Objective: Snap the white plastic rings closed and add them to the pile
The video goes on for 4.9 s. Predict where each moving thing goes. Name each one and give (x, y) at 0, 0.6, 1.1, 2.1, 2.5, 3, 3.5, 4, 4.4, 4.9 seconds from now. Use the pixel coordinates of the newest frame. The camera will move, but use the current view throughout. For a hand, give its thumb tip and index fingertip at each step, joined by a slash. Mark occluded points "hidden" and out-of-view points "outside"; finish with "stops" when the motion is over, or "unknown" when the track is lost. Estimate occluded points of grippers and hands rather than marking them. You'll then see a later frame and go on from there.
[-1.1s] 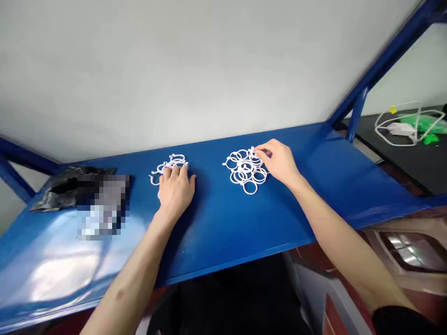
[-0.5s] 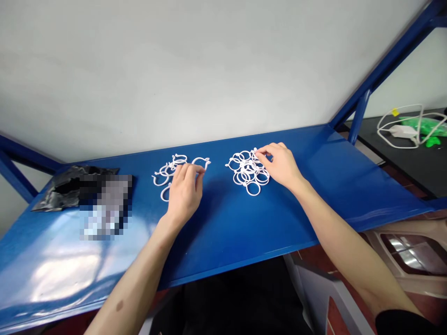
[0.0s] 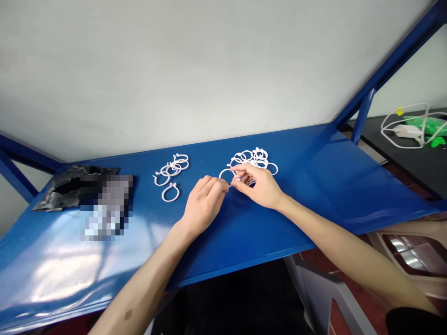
white plastic ring: (227, 177) (225, 182) (225, 194) (254, 153) hidden hidden hidden hidden hidden hidden
white plastic ring: (181, 165) (181, 165) (181, 165) (183, 168) (214, 167) (233, 180) (229, 193) (252, 166) hidden hidden
white plastic ring: (182, 159) (182, 159) (182, 159) (182, 159) (182, 159) (182, 159) (182, 159) (182, 159) (181, 164) (194, 164)
left hand: (224, 188)/(228, 193) (223, 180)/(223, 179) (219, 187)/(223, 188) (186, 173)/(188, 174) (209, 176)/(216, 176) (219, 183)/(224, 178) (225, 188)/(224, 194) (187, 170)/(183, 157) (190, 172)/(186, 167) (195, 171)/(196, 171)
right hand: (233, 182)/(229, 171) (229, 185)/(231, 174) (230, 192)/(228, 198) (250, 146)/(248, 152) (233, 170)/(229, 162) (236, 174)/(234, 173) (229, 193)/(228, 197) (246, 163)/(243, 164) (244, 161)/(242, 164) (239, 172)/(236, 172)

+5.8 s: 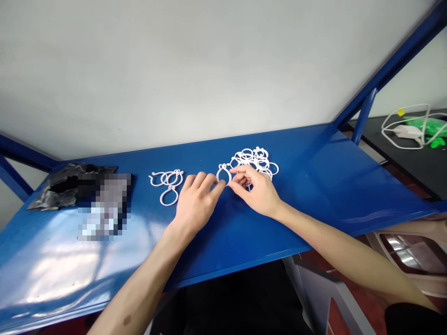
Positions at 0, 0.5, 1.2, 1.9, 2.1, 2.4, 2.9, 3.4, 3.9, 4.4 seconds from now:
white plastic ring: (223, 176) (227, 179) (230, 191) (266, 159) hidden hidden hidden hidden hidden hidden
white plastic ring: (175, 178) (175, 178) (175, 178) (179, 173) (180, 172) (181, 170) (192, 179) (224, 191) (238, 189) (238, 191)
white plastic ring: (168, 178) (168, 178) (168, 178) (175, 170) (176, 168) (174, 165) (181, 171) (214, 183) (207, 187) (186, 179)
left hand: (218, 186)/(224, 184) (219, 187)/(226, 187) (226, 185)/(226, 188) (183, 176)/(182, 171) (180, 174)/(179, 167) (174, 170)/(173, 159) (173, 166)/(178, 160) (208, 174)/(211, 171) (203, 180)/(205, 178) (234, 187)/(233, 189)
right hand: (230, 183)/(229, 174) (231, 182)/(229, 175) (232, 188)/(228, 191) (260, 159)/(258, 160) (252, 175)/(253, 177) (251, 171)/(250, 170) (234, 184)/(232, 188) (219, 200)/(220, 191) (234, 181)/(230, 177) (234, 182)/(230, 184)

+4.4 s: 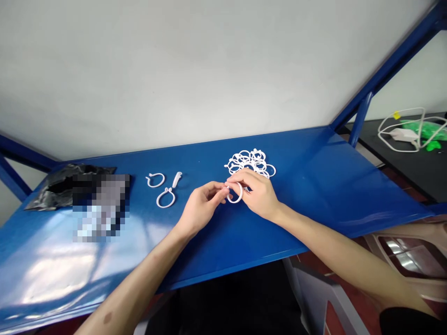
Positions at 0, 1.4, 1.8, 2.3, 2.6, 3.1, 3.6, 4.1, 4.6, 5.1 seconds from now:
white plastic ring: (234, 192) (233, 187) (261, 160) hidden hidden hidden hidden hidden hidden hidden
white plastic ring: (177, 180) (177, 180) (188, 183) (219, 190) (226, 189) (226, 192) (227, 193) (230, 198) (254, 167) hidden
white plastic ring: (156, 180) (156, 180) (156, 180) (156, 180) (156, 180) (156, 180) (156, 180) (156, 180) (167, 172) (176, 165)
left hand: (230, 188)/(230, 191) (217, 182)/(218, 179) (184, 178)/(184, 175) (212, 183)/(214, 178) (220, 186)/(221, 178) (220, 183)/(217, 175) (225, 186)/(227, 188) (223, 192)/(228, 195) (171, 168)/(166, 163) (180, 171)/(180, 167)
right hand: (231, 183)/(227, 185) (233, 180)/(230, 182) (257, 159)/(254, 156) (231, 183)/(231, 178) (228, 190)/(226, 184) (230, 186)/(228, 181) (229, 188)/(226, 190) (228, 197)/(220, 198) (246, 165)/(242, 165) (245, 164)/(241, 162)

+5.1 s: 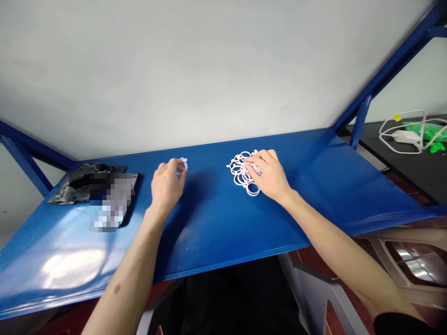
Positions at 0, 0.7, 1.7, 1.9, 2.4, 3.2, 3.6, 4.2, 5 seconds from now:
white plastic ring: (182, 165) (224, 183) (227, 192) (235, 180) (261, 159) hidden hidden hidden hidden
white plastic ring: (171, 195) (171, 195) (171, 195) (171, 195) (187, 192) (212, 187) (226, 187) (226, 182) (225, 190)
left hand: (185, 171)/(185, 167) (225, 187)/(227, 179) (223, 189)/(227, 192) (216, 180)/(220, 178) (183, 181)/(186, 176) (205, 183)/(209, 178) (225, 190)/(224, 197) (224, 182)/(224, 186) (222, 185)/(223, 187)
right hand: (245, 165)/(242, 163) (231, 185)/(233, 190) (228, 193)/(226, 197) (235, 176)/(233, 180) (260, 155)/(259, 156) (227, 189)/(227, 186) (229, 185)/(231, 186) (233, 180)/(231, 177) (229, 187)/(227, 191)

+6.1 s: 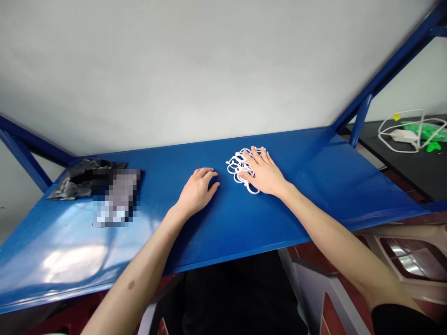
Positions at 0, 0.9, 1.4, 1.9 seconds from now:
left hand: (217, 182)/(218, 176) (217, 182)/(218, 176) (217, 182)/(218, 175) (214, 180)/(209, 170)
right hand: (238, 173)/(244, 151) (235, 178)/(241, 152) (235, 178)/(245, 153) (264, 144)/(268, 140)

